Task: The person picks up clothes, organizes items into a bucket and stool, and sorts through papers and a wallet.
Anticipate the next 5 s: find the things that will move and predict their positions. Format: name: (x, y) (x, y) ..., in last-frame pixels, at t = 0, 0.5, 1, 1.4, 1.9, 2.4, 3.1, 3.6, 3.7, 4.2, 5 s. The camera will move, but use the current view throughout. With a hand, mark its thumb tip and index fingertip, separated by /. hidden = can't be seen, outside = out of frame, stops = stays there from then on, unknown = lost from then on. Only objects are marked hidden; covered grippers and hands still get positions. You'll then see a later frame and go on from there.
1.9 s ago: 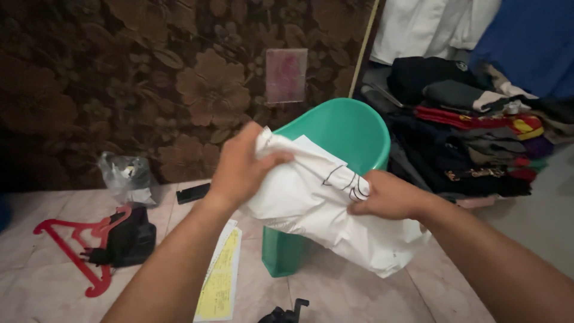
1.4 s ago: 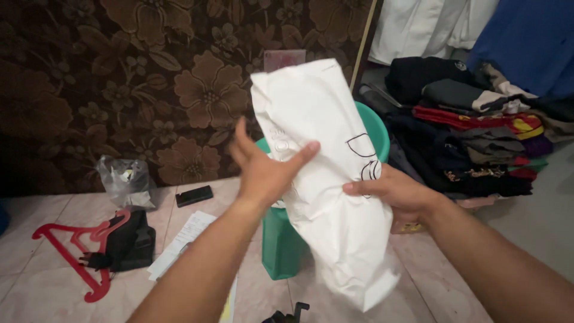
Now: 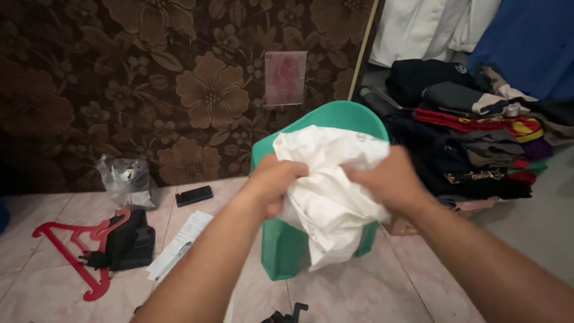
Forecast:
white plastic shopping bag: (330, 188) (334, 178) (329, 168) (331, 159) (301, 164) (345, 197) (322, 155) (328, 177) (321, 184) (301, 166) (325, 174)
left hand: (311, 170)/(314, 157) (309, 159)/(316, 157) (288, 181)/(296, 156) (280, 155)/(284, 138) (303, 158)/(299, 149) (351, 215)/(339, 169) (304, 171)/(328, 119) (326, 184)/(313, 123) (331, 182)/(318, 145) (292, 145)/(283, 162) (285, 188)/(282, 195)
right hand: (341, 169)/(344, 153) (350, 159)/(346, 145) (361, 168)/(346, 154) (375, 148)/(364, 145) (344, 185)/(324, 162) (348, 149)/(341, 154) (361, 135)/(378, 97) (323, 186)/(319, 157) (320, 183)/(321, 155) (315, 169)/(307, 168) (353, 180)/(337, 202)

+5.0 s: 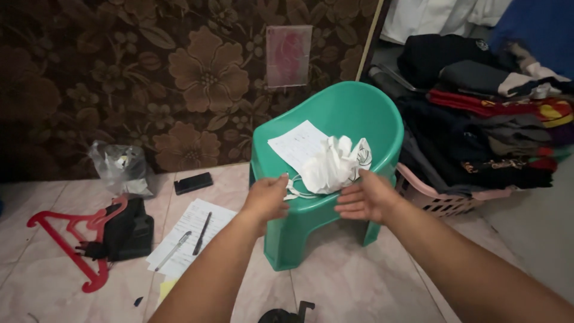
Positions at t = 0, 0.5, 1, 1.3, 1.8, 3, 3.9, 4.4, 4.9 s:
black smartphone with patterned case: hidden hidden outside outside outside (443, 209) (204, 164) (150, 144) (121, 131)
left hand: (288, 177)/(285, 184) (345, 184)/(354, 205) (419, 215)/(412, 219) (469, 248)/(453, 250) (476, 285)/(460, 286) (429, 223)/(407, 215) (121, 206)/(124, 203) (118, 218)/(119, 214) (100, 213)/(101, 208)
right hand: (361, 169)/(343, 192) (392, 174)/(384, 182) (545, 247)/(530, 260) outside outside (445, 191)/(441, 177) (228, 164)/(227, 157) (171, 148)/(171, 139) (141, 133)/(137, 122)

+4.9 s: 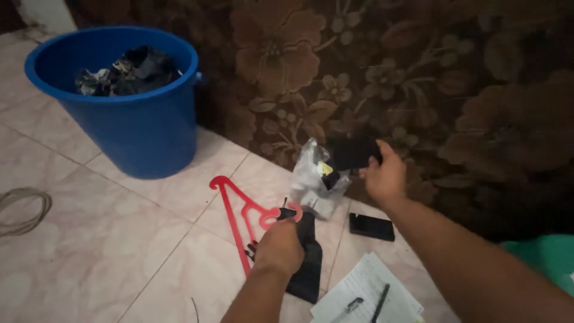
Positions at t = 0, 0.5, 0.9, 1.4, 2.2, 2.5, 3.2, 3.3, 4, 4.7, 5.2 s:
black smartphone with patterned case: (352, 153) (321, 213) (334, 210) (356, 234) hidden hidden hidden hidden hidden hidden hidden
clear plastic bag with dark items: (317, 179) (317, 179) (323, 210) (345, 251) (351, 280) (303, 241) (228, 224) (232, 215) (236, 248) stops
black pen: (380, 303) (380, 303) (380, 303) (380, 303) (380, 303) (380, 303) outside outside (385, 322) stops
thin bent wire: (195, 310) (195, 310) (195, 310) (195, 310) (195, 310) (195, 310) (195, 310) (195, 310) outside hidden hidden
left hand: (293, 244)/(292, 233) (287, 232)/(286, 220) (303, 226)/(289, 213) (337, 218)/(336, 220) (332, 221)/(331, 222) (285, 213)/(275, 200) (223, 209)/(210, 188) (223, 204)/(204, 181) (202, 319)/(199, 307) (318, 319)/(314, 318) (433, 284)/(429, 284)
right hand: (369, 164)/(369, 147) (338, 209)/(327, 196) (347, 214)/(352, 215) (369, 245)/(367, 242) (405, 264)/(396, 250) (414, 271)/(414, 282) (381, 317)/(376, 319) (373, 309)/(368, 309) outside outside/(333, 320) (511, 298)/(496, 303)

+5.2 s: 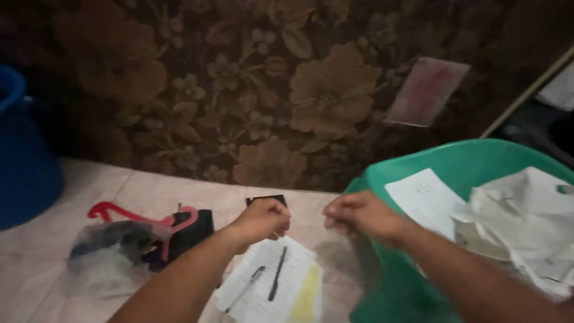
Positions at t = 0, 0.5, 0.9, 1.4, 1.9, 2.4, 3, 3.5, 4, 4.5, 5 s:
black pen: (277, 273) (277, 273) (277, 273) (277, 273) (277, 273) (277, 273) (277, 273) (277, 273) (298, 264) (295, 219) (295, 219)
clear silver pen: (246, 289) (246, 289) (246, 289) (246, 289) (246, 289) (246, 289) (246, 289) (246, 289) (246, 292) (246, 296) (263, 272)
white paper sheet: (426, 201) (426, 201) (426, 201) (426, 201) (426, 201) (427, 189) (489, 132) (367, 165) (340, 232) (331, 251) (326, 246)
left hand: (287, 219)/(287, 221) (291, 251)/(291, 253) (302, 248)/(299, 244) (284, 280)/(282, 274) (260, 254)/(260, 247) (259, 268)/(258, 260) (252, 271)/(253, 263) (250, 276)/(250, 270) (261, 291)/(260, 282) (238, 296)/(229, 296) (271, 295)/(256, 285)
right hand: (332, 207)/(328, 216) (418, 228)/(418, 209) (412, 231)/(399, 215) (408, 231)/(405, 223) (425, 241)/(428, 233) (431, 225)/(433, 211) (497, 152)/(497, 152) (392, 173)/(391, 175) (349, 232)/(348, 229) (331, 239)/(334, 238) (334, 246)/(341, 248)

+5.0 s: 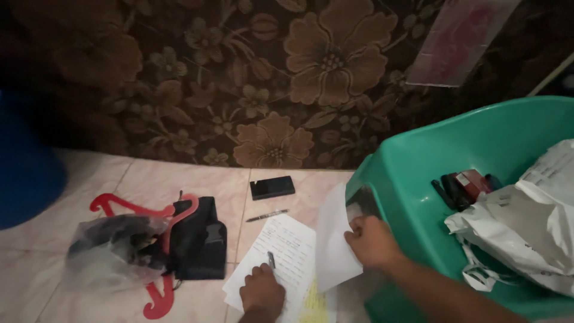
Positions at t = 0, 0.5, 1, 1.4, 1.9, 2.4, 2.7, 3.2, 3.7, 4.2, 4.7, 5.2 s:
black pen: (267, 215) (267, 215) (267, 215) (333, 189) (377, 216) (382, 217) (375, 214) (367, 218) (317, 218) (251, 243) (239, 253) (239, 253)
clear silver pen: (271, 261) (261, 221) hidden hidden hidden hidden (249, 232) stops
white paper sheet: (335, 238) (295, 243) (341, 297) (341, 297) (341, 297) (341, 297) (341, 297) (341, 297) (341, 297) (330, 291) (319, 269) (306, 305)
stack of white and yellow papers: (285, 269) (285, 269) (285, 269) (285, 269) (285, 269) (285, 269) (285, 269) (285, 269) (285, 269) (285, 269) (293, 300) outside
left hand: (281, 284)/(265, 274) (249, 231)/(247, 230) (252, 222)/(251, 213) (280, 227)/(279, 228) (320, 224)/(315, 217) (336, 212)/(333, 202) (340, 203)/(337, 201) (336, 206)/(335, 209) (300, 204)/(300, 208) (246, 251)/(244, 237) (268, 295)/(264, 266) (292, 287)/(268, 280)
right hand: (346, 235)/(355, 237) (325, 255)/(321, 260) (315, 254)/(311, 258) (317, 221)/(313, 236) (332, 190)/(326, 197) (352, 177)/(344, 184) (352, 178)/(344, 185) (361, 170)/(349, 172) (325, 198)/(319, 194) (343, 295)/(341, 285) (326, 287)/(326, 281) (313, 314)/(320, 299)

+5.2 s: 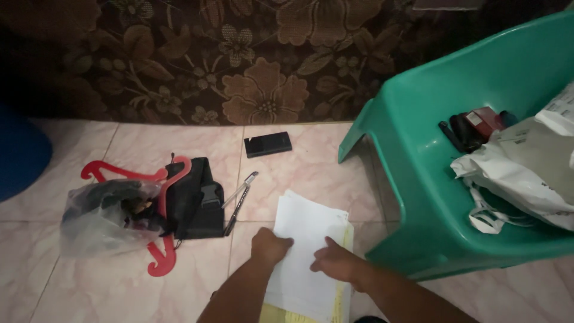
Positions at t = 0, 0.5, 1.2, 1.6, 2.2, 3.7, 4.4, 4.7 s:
white paper sheet: (305, 256) (322, 171) (303, 194) (303, 192) (319, 190) (314, 219) (312, 203) (315, 198)
stack of white and yellow papers: (307, 274) (317, 185) (301, 183) (301, 181) (323, 175) (321, 203) (319, 190) (325, 186)
small yellow note: hidden hidden (273, 229) (273, 229) (274, 227) (284, 176) (255, 192) (253, 191)
left hand: (291, 240)/(268, 235) (300, 184)/(302, 168) (286, 185)/(275, 165) (289, 186)/(280, 173) (268, 232)/(270, 224) (292, 171)/(281, 153) (265, 180)/(262, 174) (259, 180)/(251, 170)
right hand: (312, 264)/(320, 250) (329, 180)/(354, 158) (321, 200)/(325, 177) (323, 187)/(323, 175) (351, 183)/(357, 173) (341, 198)/(338, 185) (348, 190)/(347, 176) (349, 188)/(347, 175)

